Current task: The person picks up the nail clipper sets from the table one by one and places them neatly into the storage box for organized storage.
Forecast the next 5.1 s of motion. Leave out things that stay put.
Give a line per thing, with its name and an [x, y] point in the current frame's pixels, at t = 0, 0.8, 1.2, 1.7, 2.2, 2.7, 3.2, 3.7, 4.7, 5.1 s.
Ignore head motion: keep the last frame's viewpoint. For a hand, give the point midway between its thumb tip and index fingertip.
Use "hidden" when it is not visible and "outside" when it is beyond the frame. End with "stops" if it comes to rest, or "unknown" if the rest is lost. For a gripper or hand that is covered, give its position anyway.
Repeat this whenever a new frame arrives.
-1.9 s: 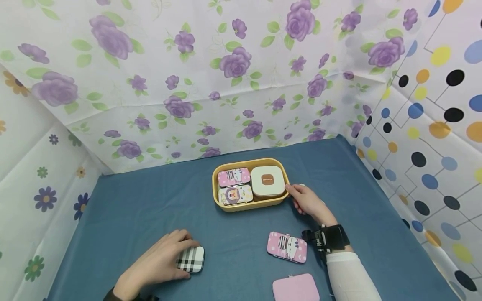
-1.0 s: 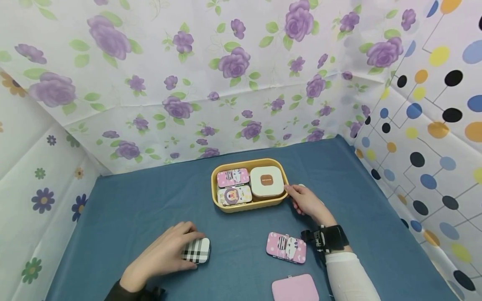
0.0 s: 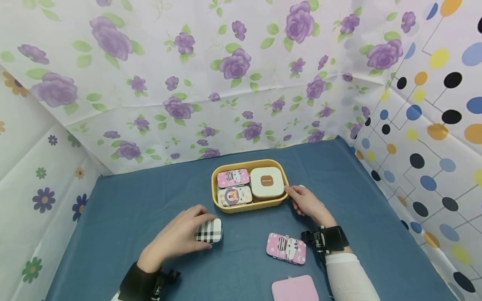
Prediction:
black and white plaid nail clipper case: [208, 231] [219, 209] [224, 200] [230, 193] [236, 184] [238, 179] [238, 176] [239, 175] [238, 175] [233, 176]
left hand: [213, 230] [223, 208] [227, 200] [231, 192] [238, 184] [237, 178] [238, 174] [240, 173] [237, 172] [209, 172]

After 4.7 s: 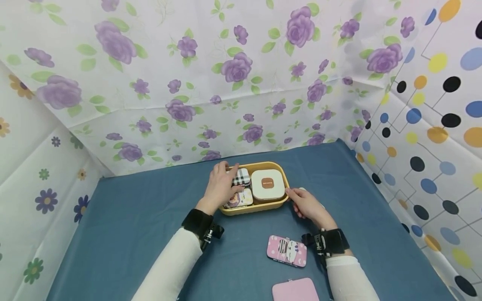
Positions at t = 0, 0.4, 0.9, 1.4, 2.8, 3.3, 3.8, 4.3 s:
mint green nail clipper case: hidden hidden hidden hidden [303, 198] [305, 198] [309, 195] [294, 180]
left hand: [238, 174] [210, 174] [212, 192] [217, 198] stops
right hand: [283, 193] [283, 193] [283, 193] [283, 194] [299, 198] [300, 200] [304, 196] [287, 180]

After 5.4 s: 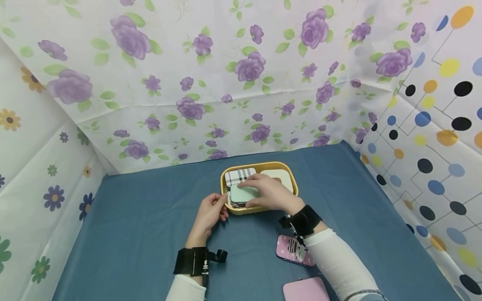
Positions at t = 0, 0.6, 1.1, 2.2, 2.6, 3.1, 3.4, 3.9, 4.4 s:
right hand: [239, 195] [236, 198] [238, 198] [247, 193] [263, 194] [293, 201] [300, 210] [288, 239] [284, 248]

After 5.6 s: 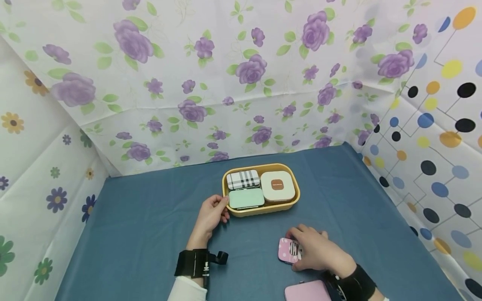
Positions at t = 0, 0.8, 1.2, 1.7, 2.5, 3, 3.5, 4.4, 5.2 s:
pink cartoon nail clipper case: [294, 252] [297, 245] [298, 244] [299, 241] [300, 231] [297, 220] [287, 200] [274, 178] [271, 174]
right hand: [285, 252] [290, 245] [290, 244] [291, 242] [293, 231] [288, 218] [279, 199] [266, 179] [264, 173]

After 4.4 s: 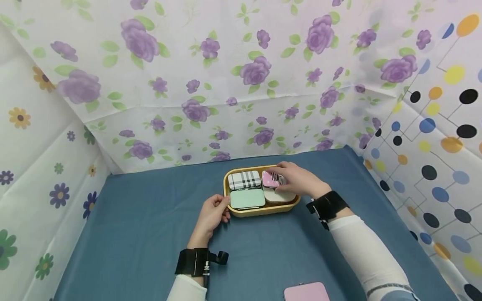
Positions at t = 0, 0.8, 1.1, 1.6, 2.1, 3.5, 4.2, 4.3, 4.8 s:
right hand: [267, 180] [265, 174] [265, 175] [267, 173] [277, 173] [290, 237] [289, 285] [290, 287] [287, 288]

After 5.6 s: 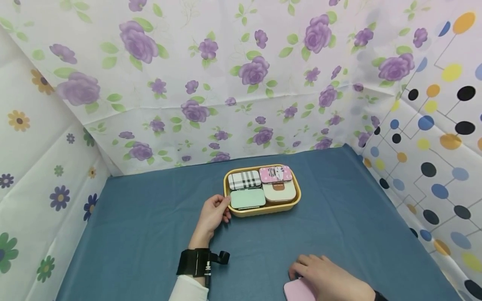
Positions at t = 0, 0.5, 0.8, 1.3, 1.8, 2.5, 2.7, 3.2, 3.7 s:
plain pink nail clipper case: [300, 291] [300, 290] [300, 289] [298, 276] [295, 240] [282, 195] [281, 195] stops
right hand: [290, 290] [291, 290] [290, 290] [294, 274] [290, 240] [278, 196] stops

